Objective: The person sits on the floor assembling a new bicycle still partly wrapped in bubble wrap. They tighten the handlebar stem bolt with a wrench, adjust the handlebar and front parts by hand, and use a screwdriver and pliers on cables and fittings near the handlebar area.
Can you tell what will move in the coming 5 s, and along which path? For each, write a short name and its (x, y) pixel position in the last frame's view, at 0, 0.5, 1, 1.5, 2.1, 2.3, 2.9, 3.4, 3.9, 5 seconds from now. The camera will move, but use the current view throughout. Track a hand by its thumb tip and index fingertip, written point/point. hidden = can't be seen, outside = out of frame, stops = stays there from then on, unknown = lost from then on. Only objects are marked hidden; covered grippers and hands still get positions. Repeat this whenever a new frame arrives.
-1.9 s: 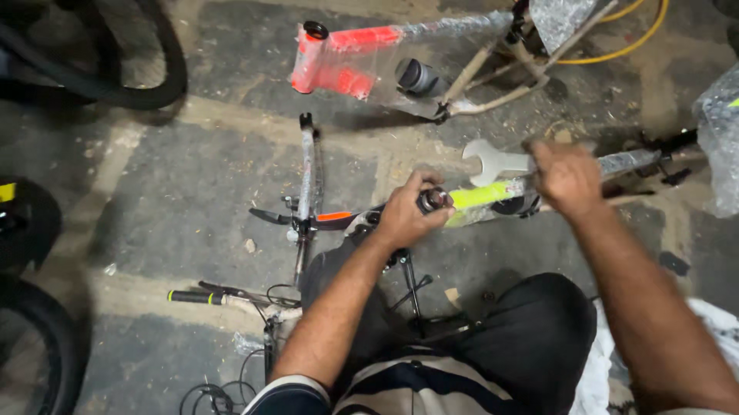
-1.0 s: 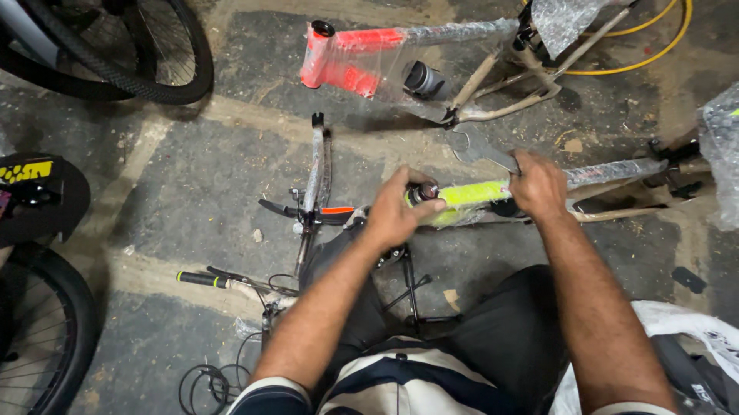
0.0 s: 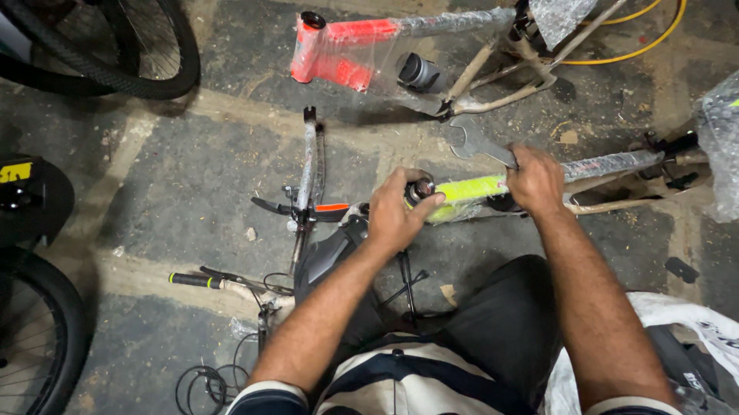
large silver open-ended wrench: (508, 158) (506, 157) (507, 157) (507, 158) (507, 159) (507, 158) (507, 158) (504, 157) (504, 156) (467, 222)
left hand: (442, 199)/(424, 180) (441, 202)/(427, 155) (435, 200)/(430, 158) (432, 209)/(430, 156) (436, 206)/(437, 160) (436, 203)/(429, 164) (432, 206)/(427, 159) (432, 201)/(424, 159) (433, 197)/(423, 171) (434, 184)/(422, 164)
right hand: (512, 168)/(509, 147) (510, 166)/(507, 147) (509, 166)/(507, 147) (509, 167)/(507, 149) (510, 168)/(507, 148) (510, 167)/(507, 148) (509, 167)/(506, 148) (507, 166)/(505, 145) (508, 163)/(504, 144) (474, 267)/(465, 217)

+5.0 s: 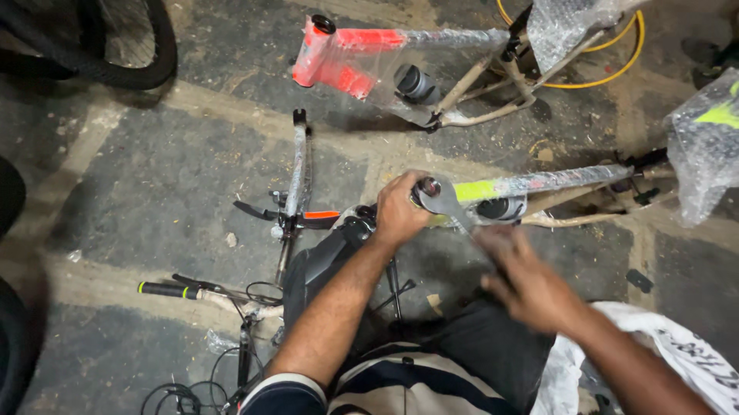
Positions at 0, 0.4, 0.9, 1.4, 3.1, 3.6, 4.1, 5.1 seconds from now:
large silver open-ended wrench: (476, 236) (389, 267) (557, 187) (490, 153) (483, 215) (436, 142) (368, 230) (484, 152)
neon yellow bicycle frame with fork: (508, 187) (508, 195) (508, 194) (499, 200) (510, 178) (531, 188) (510, 194) (488, 198)
left hand: (439, 196)/(427, 176) (447, 207)/(433, 188) (445, 205)/(432, 179) (443, 208)/(433, 188) (435, 191)/(426, 170) (444, 205)/(427, 187) (436, 211)/(421, 191) (446, 207)/(427, 188)
right hand: (482, 281)/(475, 231) (390, 322)/(375, 299) (615, 201)/(601, 184) (540, 122)/(518, 125) (505, 242)/(506, 225) (439, 85)/(439, 80) (374, 226)/(372, 209) (495, 110)/(488, 107)

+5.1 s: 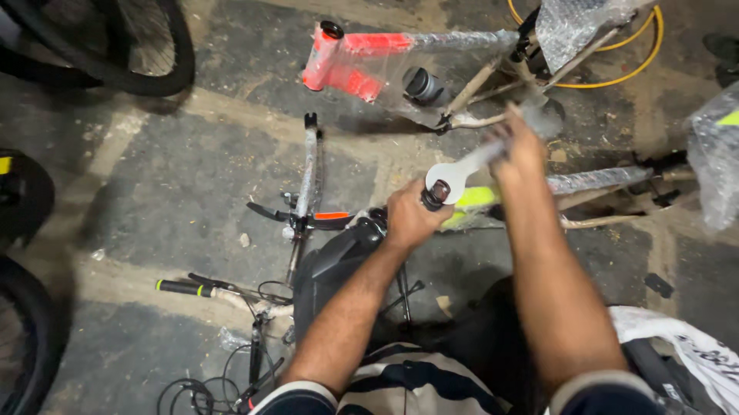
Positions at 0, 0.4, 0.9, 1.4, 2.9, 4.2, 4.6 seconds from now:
large silver open-ended wrench: (491, 150) (359, 210) (515, 246) (470, 137) (484, 160) (499, 228) (384, 180)
neon yellow bicycle frame with fork: (494, 196) (520, 192) (521, 189) (552, 191) (530, 186) (522, 188) (527, 199)
left hand: (452, 205)/(432, 186) (458, 208)/(443, 193) (455, 198)/(443, 183) (458, 203)/(440, 192) (455, 204)/(440, 178) (460, 205)/(448, 181) (464, 216)/(448, 197)
right hand: (501, 107)/(494, 105) (381, 208)/(385, 191) (546, 258)/(549, 249) (466, 85)/(471, 87) (512, 117)/(489, 121) (552, 236)/(540, 237) (376, 145)/(380, 127)

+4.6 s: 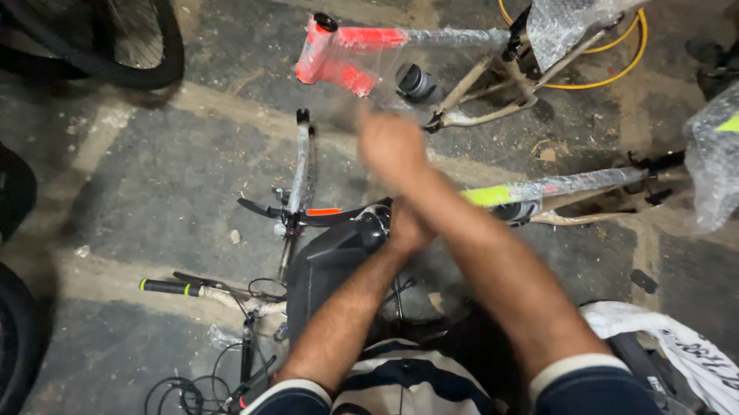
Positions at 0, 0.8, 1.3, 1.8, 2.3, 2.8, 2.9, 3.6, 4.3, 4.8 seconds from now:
large silver open-ended wrench: (375, 173) (534, 197) (565, 286) (496, 253) (494, 216) (428, 270) (416, 264) (498, 235) (432, 278) (493, 244)
left hand: (455, 210)/(439, 192) (421, 233)/(406, 204) (400, 253)/(405, 214) (392, 264)/(383, 202) stops
right hand: (368, 138)/(372, 119) (529, 164)/(528, 154) (550, 283)/(546, 264) (474, 258)/(486, 253) (488, 220)/(488, 212) (435, 248)/(432, 254) (429, 249)/(421, 253) (482, 215)/(470, 233) (443, 235)/(439, 245) (473, 218)/(463, 235)

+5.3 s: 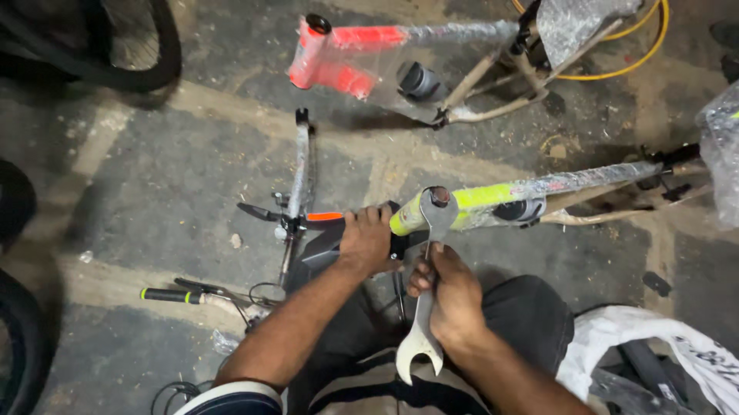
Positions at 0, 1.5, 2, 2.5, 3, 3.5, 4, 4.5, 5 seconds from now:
large silver open-ended wrench: (428, 286) (499, 248) (457, 287) (488, 262) (487, 226) (492, 240) (481, 239) (431, 305) (390, 404)
neon yellow bicycle frame with fork: (517, 190) (521, 194) (520, 198) (522, 194) (522, 194) (526, 203) (528, 201) (511, 209) (516, 233)
black headset locknut: (439, 197) (439, 202) (443, 204) (439, 201) (443, 201) (456, 215) (443, 208) (474, 218) (474, 218)
left hand: (399, 272)/(384, 208) (401, 275)/(383, 207) (401, 276)/(383, 212) (400, 273)/(385, 208) (401, 274)/(385, 208) (404, 279)/(389, 217) (400, 278)/(386, 214) (392, 285)/(381, 214) (411, 312)/(399, 237)
right hand: (439, 249)/(433, 259) (477, 226)/(470, 243) (452, 247)/(449, 264) (481, 227)/(473, 242) (465, 224)/(471, 229) (476, 241)/(487, 231) (463, 234)/(477, 230) (433, 293)/(419, 296) (383, 322)/(403, 301)

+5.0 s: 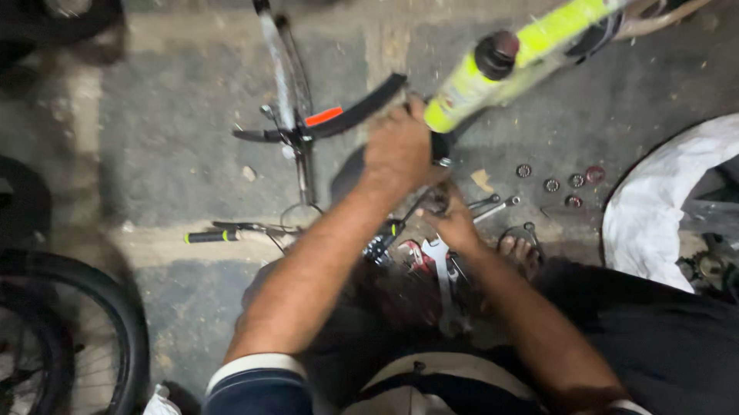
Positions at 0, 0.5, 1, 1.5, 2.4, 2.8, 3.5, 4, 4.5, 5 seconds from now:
neon yellow bicycle frame with fork: (566, 29) (611, 26) outside (629, 9) outside outside outside (718, 178) (616, 143) (607, 122)
left hand: (445, 177)/(409, 93) (437, 165)/(449, 170) (468, 148)/(478, 146) (486, 169)/(497, 184) (653, 227)/(639, 231) (604, 151)/(587, 161) (615, 136)/(603, 173) (525, 165)/(529, 178) (475, 154)/(486, 161) (446, 159)/(453, 156)
right hand: (419, 200)/(437, 174) (469, 214)/(476, 205) (520, 206)/(525, 192) (539, 230)/(539, 211) (633, 219)/(645, 201) (626, 206)/(642, 187) (609, 246)/(626, 235) (503, 246)/(509, 244) (477, 241)/(489, 242) (447, 240)/(451, 232)

